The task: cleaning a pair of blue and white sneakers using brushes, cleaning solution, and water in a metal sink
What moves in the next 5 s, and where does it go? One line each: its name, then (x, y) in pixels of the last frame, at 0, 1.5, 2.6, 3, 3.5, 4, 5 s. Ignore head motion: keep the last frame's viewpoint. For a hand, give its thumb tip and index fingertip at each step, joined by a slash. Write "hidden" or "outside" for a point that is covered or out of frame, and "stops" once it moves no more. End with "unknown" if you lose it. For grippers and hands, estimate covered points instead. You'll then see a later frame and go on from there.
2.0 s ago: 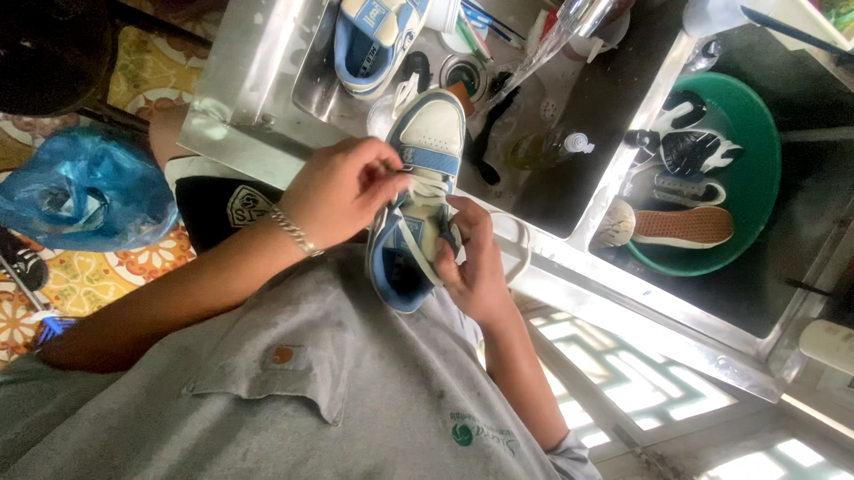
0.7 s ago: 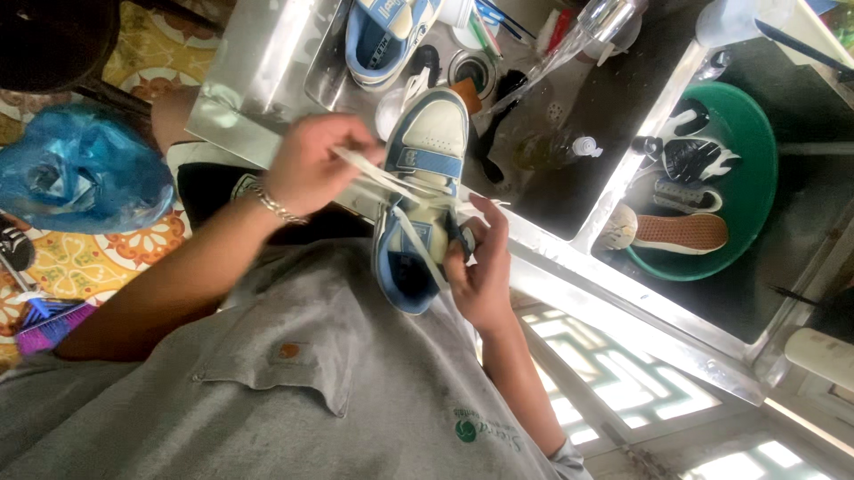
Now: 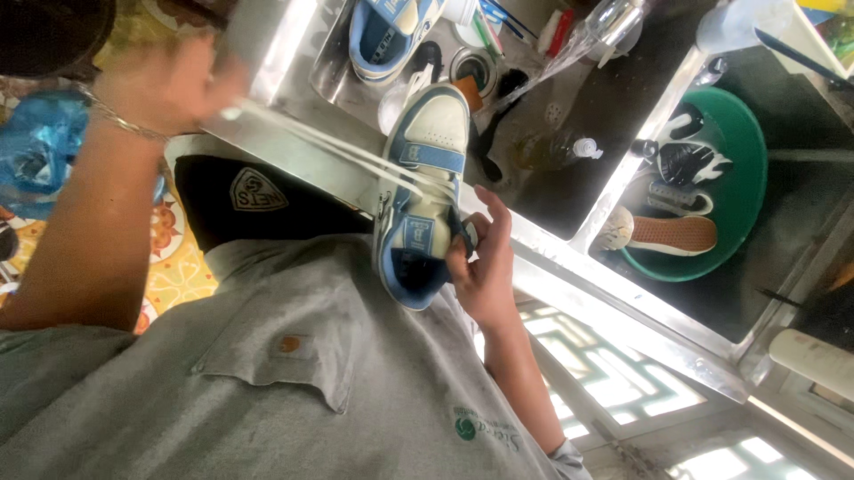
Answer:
blue and white sneaker: (422, 195) (430, 212) (425, 212) (428, 206) (425, 195) (473, 136) (500, 86)
white shoelace: (354, 151) (485, 215) (430, 191) (676, 254) hidden hidden (507, 197)
left hand: (205, 48)/(229, 69) (407, 212)/(450, 196) (418, 212)/(456, 147) (421, 204)/(473, 164) (450, 224)/(461, 156) (495, 118)/(517, 89) (523, 194)/(540, 205)
right hand: (462, 242)/(476, 195) (585, 190)/(518, 216) (437, 200)/(441, 195) (588, 230)/(610, 217) (783, 394)/(811, 387) (638, 352)/(634, 344) (448, 234)/(451, 232)

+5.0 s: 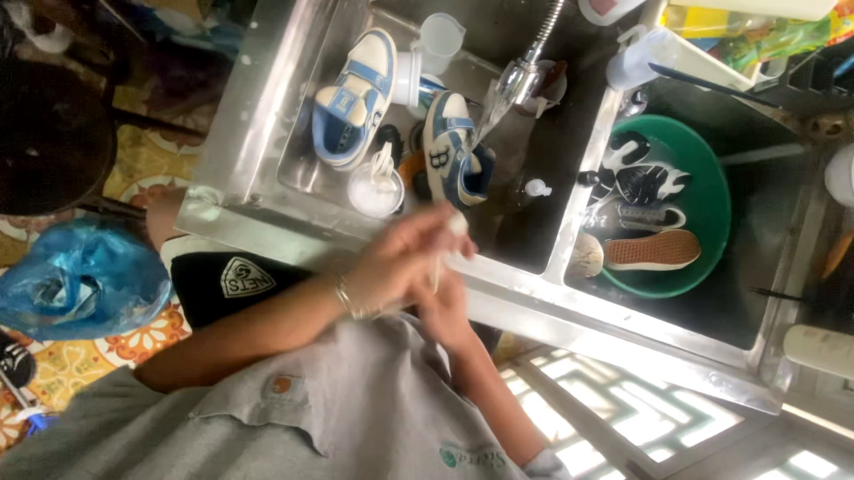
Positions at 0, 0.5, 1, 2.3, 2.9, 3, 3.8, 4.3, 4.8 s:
blue and white sneaker: (455, 149) (455, 149) (455, 149) (455, 149) (455, 149) (455, 149) (434, 156) (371, 92) (391, 133)
white shoelace: (451, 240) (372, 183) (373, 180) (379, 173) (379, 173) (379, 173) hidden hidden hidden
red scrub brush: (495, 93) (495, 93) (495, 93) outside (508, 79) (478, 136) (485, 179) (393, 183) (442, 195)
left hand: (445, 234)/(467, 242) (329, 194)/(332, 185) (313, 179)/(314, 178) (309, 177)/(313, 174) (310, 174)/(313, 173) (312, 172)/(313, 173) (425, 165)/(383, 148) (348, 189)/(339, 138) (338, 214)/(309, 140)
right hand: (409, 283)/(413, 281) (376, 196)/(384, 186) (376, 161)/(376, 164) outside (496, 69)/(505, 71) (460, 140)/(482, 135) (460, 175)/(469, 151) (385, 194)/(389, 178) (394, 197)/(403, 190)

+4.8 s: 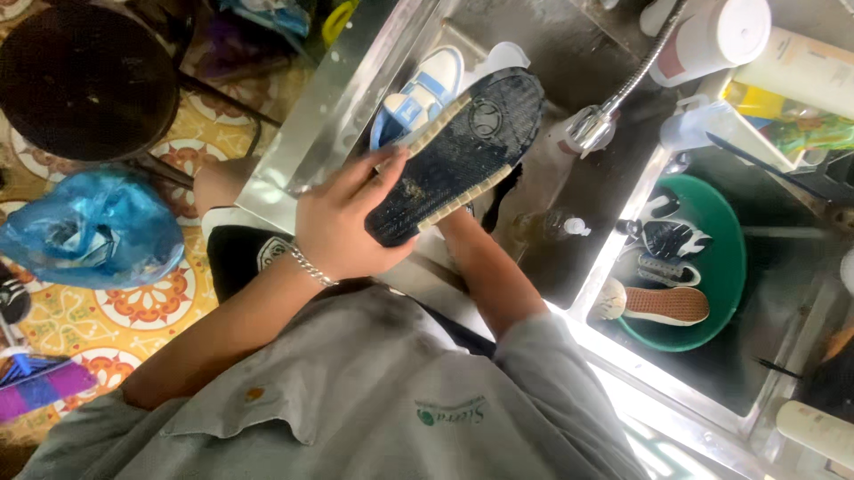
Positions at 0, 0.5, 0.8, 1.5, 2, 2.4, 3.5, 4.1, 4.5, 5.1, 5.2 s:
blue and white sneaker: (456, 153) (496, 218) (519, 227) (489, 216) (493, 227) (486, 226) (481, 231) (500, 222) (477, 240) (501, 219) (502, 212)
red scrub brush: (482, 218) (549, 246) (570, 251) (561, 202) (579, 213) (567, 231) (562, 231) (600, 209) (559, 234) (582, 214) (558, 231)
left hand: (414, 229)/(414, 160) (457, 277)/(474, 252) (492, 293)/(514, 240) (572, 171)/(585, 198) (553, 155)/(562, 172) (539, 155)/(553, 168) (542, 162)/(550, 172) (551, 166)/(557, 174) (542, 168)/(546, 176) stops
right hand: (435, 210)/(444, 205) (534, 252)/(560, 234) (563, 241)/(557, 230) (542, 220)/(551, 180) (563, 218)/(595, 189) (564, 233)/(576, 200) (550, 231)/(567, 206) (582, 216)/(580, 195) (547, 236)/(565, 200) (561, 224)/(564, 206) (551, 236)/(564, 212)

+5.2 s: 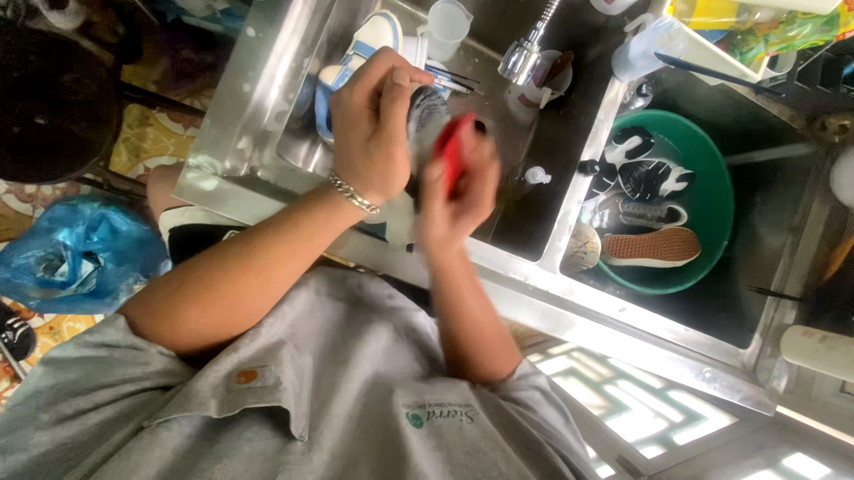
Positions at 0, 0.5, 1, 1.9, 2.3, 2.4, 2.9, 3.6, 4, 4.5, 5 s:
blue and white sneaker: (419, 153) (410, 152) (415, 165) (382, 190) (343, 197) (338, 200) (308, 211) (293, 209) (296, 196) (299, 197) (293, 202)
red scrub brush: (451, 151) (452, 157) (463, 155) (439, 174) (410, 182) (413, 175) (377, 175) (347, 178) (393, 171) (368, 188) (403, 181)
left hand: (399, 70)/(428, 89) (431, 90)/(417, 93) (405, 102)/(406, 98) (367, 169)/(352, 155) (342, 194)/(300, 171) (333, 206)/(309, 156) (298, 224)/(292, 167) (285, 219)/(280, 163) (266, 203)/(259, 157) (265, 210)/(259, 162) (252, 216)/(239, 170)
right hand: (447, 158)/(464, 134) (446, 165)/(470, 137) (446, 168)/(462, 144) (433, 174)/(442, 153) (400, 184)/(411, 156) (401, 183)/(409, 161) (372, 177)/(374, 162) (338, 200)/(342, 170) (385, 189)/(386, 166) (369, 194)/(371, 179) (393, 192)/(408, 148)

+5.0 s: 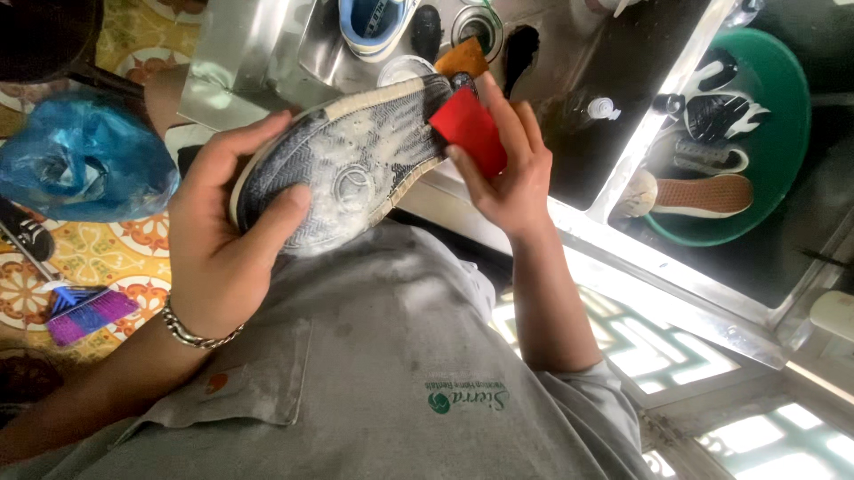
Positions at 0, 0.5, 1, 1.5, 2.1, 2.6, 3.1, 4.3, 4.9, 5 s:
blue and white sneaker: (350, 165) (347, 158) (324, 142) (336, 177) (320, 151) (324, 135) (343, 153) (361, 170) (366, 175) (366, 176)
red scrub brush: (470, 131) (456, 140) (420, 120) (464, 150) (442, 121) (449, 127) (460, 142) (442, 158) (467, 146) (460, 150)
left hand: (302, 185)/(281, 120) (329, 201)/(299, 103) (311, 198)/(275, 99) (285, 205)/(271, 147) (259, 162)/(267, 105) (263, 145)/(267, 91) (298, 187)/(283, 138) (346, 216)/(357, 110) (357, 217)/(359, 109) (358, 218)/(363, 110)
right hand: (454, 142)/(482, 88) (442, 152)/(459, 107) (410, 128)/(435, 84) (443, 165)/(464, 113) (426, 139)/(428, 109) (424, 132)/(442, 94) (442, 151)/(460, 105) (428, 153)/(450, 122) (446, 152)/(472, 108) (443, 155)/(467, 113)

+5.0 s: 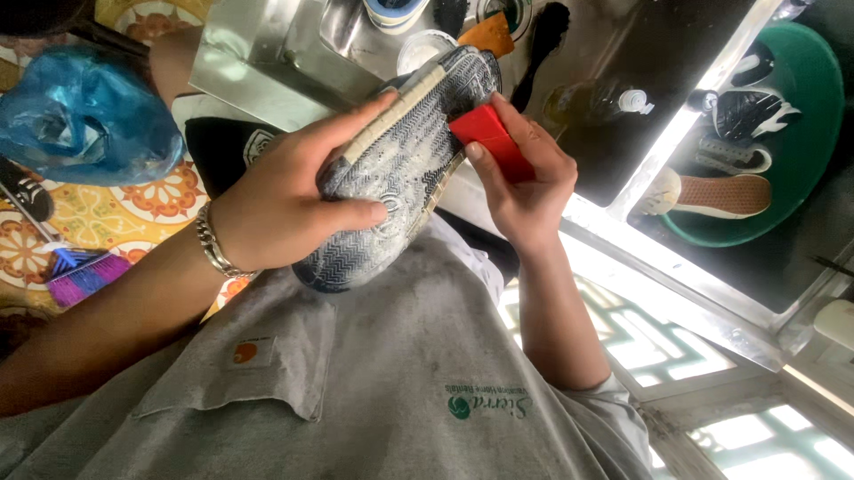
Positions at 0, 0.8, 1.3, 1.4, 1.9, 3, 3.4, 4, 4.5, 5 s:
blue and white sneaker: (392, 167) (404, 153) (401, 153) (400, 154) (400, 151) (405, 164) (415, 164) (431, 145) (511, 92) (497, 50)
red scrub brush: (491, 141) (479, 129) (484, 133) (496, 130) (480, 126) (497, 127) (507, 152) (499, 124) (578, 94) (591, 92)
left hand: (382, 211)/(392, 93) (385, 199)/(409, 84) (387, 195)/(404, 77) (388, 194)/(406, 77) (380, 192)/(414, 75) (397, 208)/(423, 85) (400, 208)/(426, 88) (417, 195)/(433, 71) (473, 196)/(461, 96) (464, 137)/outside
right hand: (472, 145)/(501, 102) (475, 138)/(490, 119) (468, 133)/(501, 93) (475, 135)/(503, 93) (473, 129)/(485, 107) (489, 118)/(525, 94) (488, 149)/(519, 112) (495, 117)/(539, 91) (521, 117)/(541, 78) (516, 116)/(582, 38)

